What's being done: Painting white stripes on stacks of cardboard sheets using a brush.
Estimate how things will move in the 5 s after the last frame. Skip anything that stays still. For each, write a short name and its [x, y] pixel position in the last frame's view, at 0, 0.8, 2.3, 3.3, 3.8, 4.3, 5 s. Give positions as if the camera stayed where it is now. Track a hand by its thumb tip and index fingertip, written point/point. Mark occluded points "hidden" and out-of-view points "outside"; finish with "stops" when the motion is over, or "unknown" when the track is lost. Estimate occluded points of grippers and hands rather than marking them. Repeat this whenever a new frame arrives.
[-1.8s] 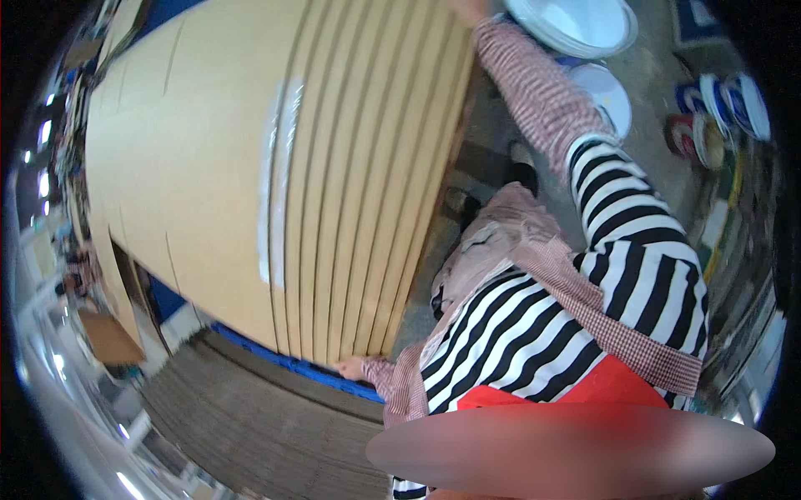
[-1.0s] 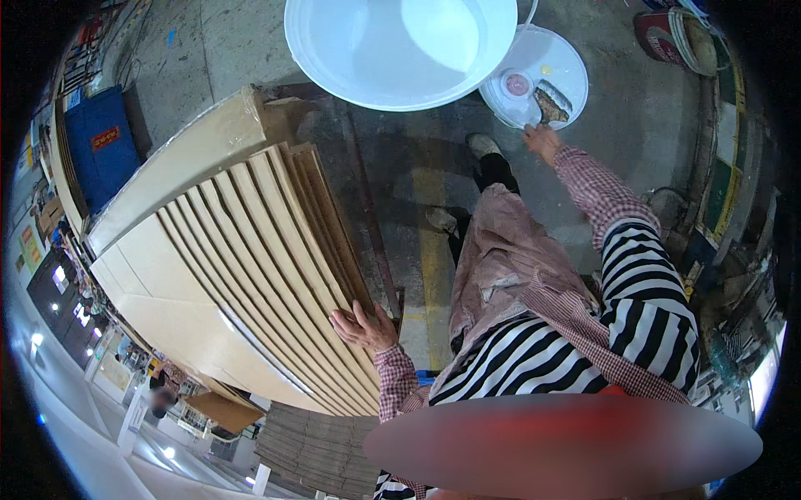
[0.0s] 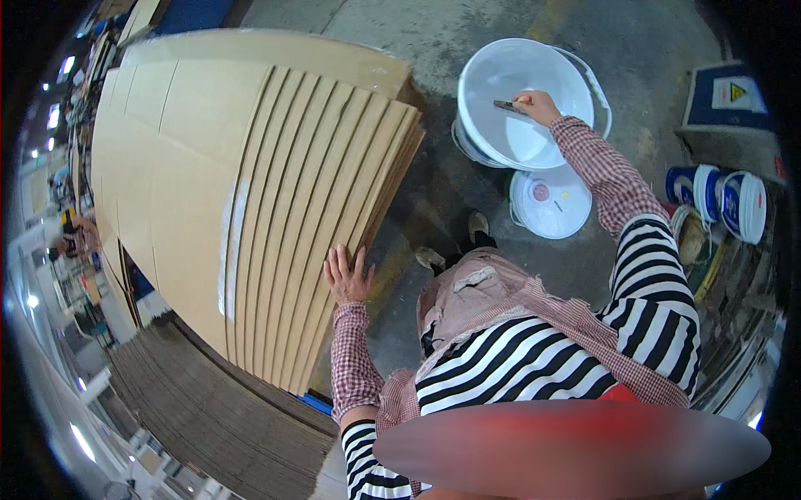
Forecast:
paint brush with wooden handle: [507, 106] [534, 105] [284, 236] [340, 237] [377, 238] [290, 252] [230, 203]
left hand: [371, 265]/[359, 248] [386, 260]/[369, 236] [270, 332]/[257, 338] stops
right hand: [513, 105]/[513, 98] [534, 78]/[536, 87] [275, 247]/[270, 243] [336, 252]/[321, 245] [378, 253]/[364, 248] [276, 265]/[271, 260] [233, 213]/[225, 208]

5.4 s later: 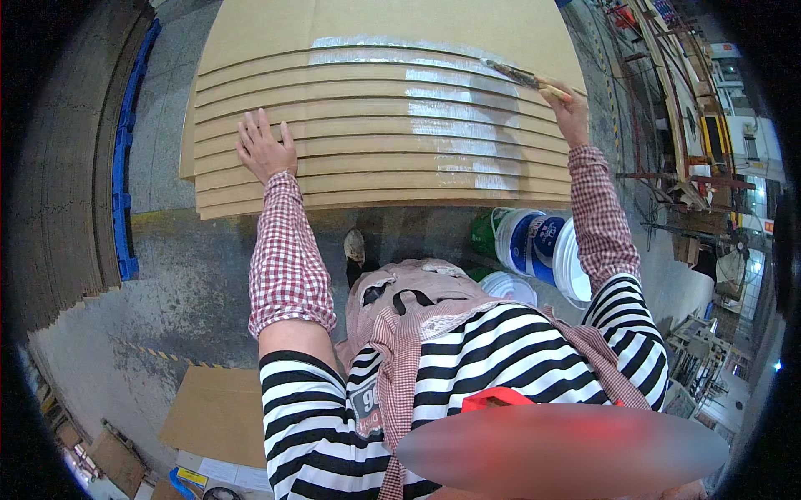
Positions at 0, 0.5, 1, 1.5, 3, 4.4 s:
paint brush with wooden handle: [521, 77] [432, 60] [404, 84] [369, 111] [343, 49] [425, 118]
right hand: [543, 99]/[542, 89] [450, 74]/[448, 67] [421, 99]/[419, 89] [390, 103]/[386, 100] [350, 41]/[362, 53] [438, 109]/[435, 119]

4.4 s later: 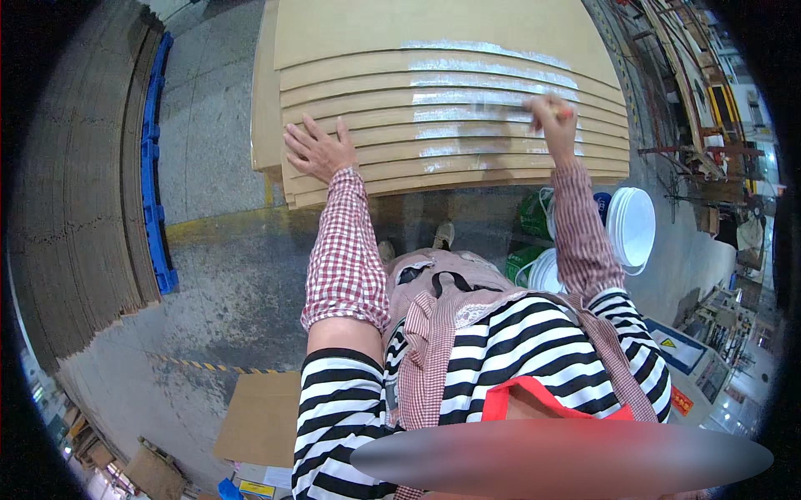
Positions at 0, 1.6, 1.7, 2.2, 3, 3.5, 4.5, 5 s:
paint brush with wooden handle: [521, 109] [462, 190] [498, 160] [552, 125] [514, 114] [466, 72] [583, 180] [584, 182]
left hand: [341, 121]/[303, 117] [337, 122]/[304, 116] [335, 122]/[302, 117] [328, 123]/[298, 117] [326, 126]/[295, 121] [329, 127]/[298, 120] [319, 127]/[289, 122] [318, 127]/[288, 121]
right hand: [532, 102]/[528, 110] [473, 179]/[481, 183] [522, 158]/[518, 165] [569, 128]/[566, 136] [522, 102]/[527, 109] [476, 74]/[487, 82] [598, 176]/[597, 182] [594, 184]/[593, 193]

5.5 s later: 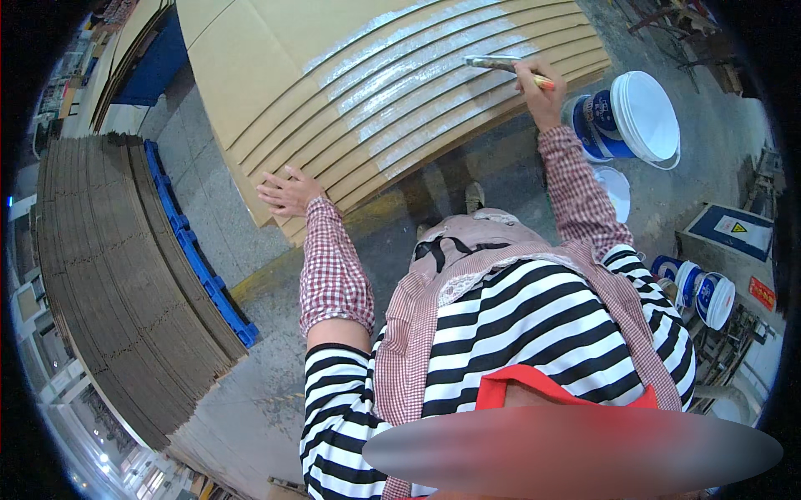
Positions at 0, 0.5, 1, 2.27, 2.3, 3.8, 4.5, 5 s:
paint brush with wooden handle: [503, 65] [457, 127] [414, 122] [398, 161] [397, 153] [526, 30] [555, 102] [590, 163]
left hand: [288, 168]/[264, 176] [290, 165]/[266, 174] [293, 164]/[266, 172] [301, 158]/[274, 166] [301, 158]/[275, 166] [305, 151]/[272, 168] [302, 152]/[272, 167] [295, 152]/[269, 162]
right hand: [520, 83]/[522, 87] [466, 122]/[474, 123] [435, 125]/[442, 126] [402, 145]/[412, 143] [407, 140]/[415, 140] [537, 20]/[536, 23] [567, 95]/[567, 99] [598, 172]/[604, 172]

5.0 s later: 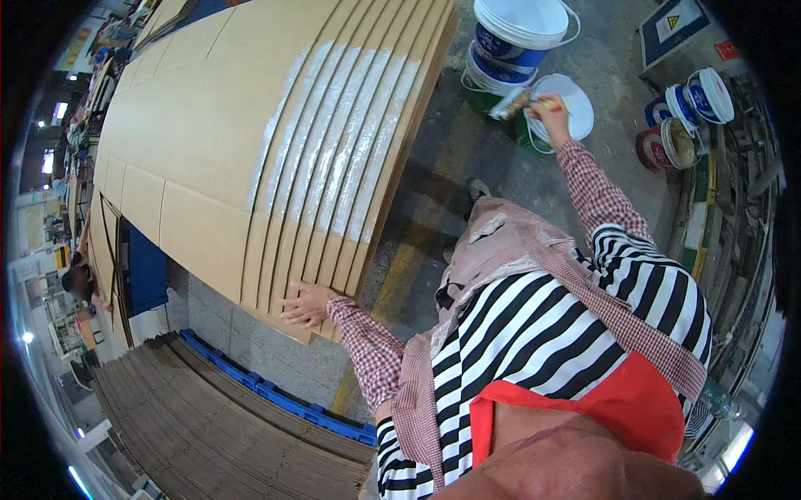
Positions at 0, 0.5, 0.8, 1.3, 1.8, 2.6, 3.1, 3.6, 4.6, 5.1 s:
paint brush with wooden handle: [518, 102] [568, 125] [563, 123] hidden hidden [552, 124] [552, 124] [552, 124] hidden hidden
fanned stack of cardboard sheets: [300, 137] [300, 137] [300, 137] [308, 164] [319, 170] [337, 175] [325, 167] [320, 169] [333, 172] [326, 161]
left hand: [293, 284]/[280, 304] [278, 324]/[268, 337] [291, 357]/[285, 369] [315, 371]/[329, 377] [314, 355]/[320, 361] [312, 376]/[324, 369] [308, 368]/[320, 370] [306, 367]/[321, 368] [327, 358]/[334, 364] [327, 352]/[333, 364]
right hand: [531, 104]/[537, 98] [567, 147]/[564, 136] [560, 147]/[558, 131] [465, 6]/outside [435, 7]/[439, 6] outside outside outside [448, 3]/[462, 1] outside

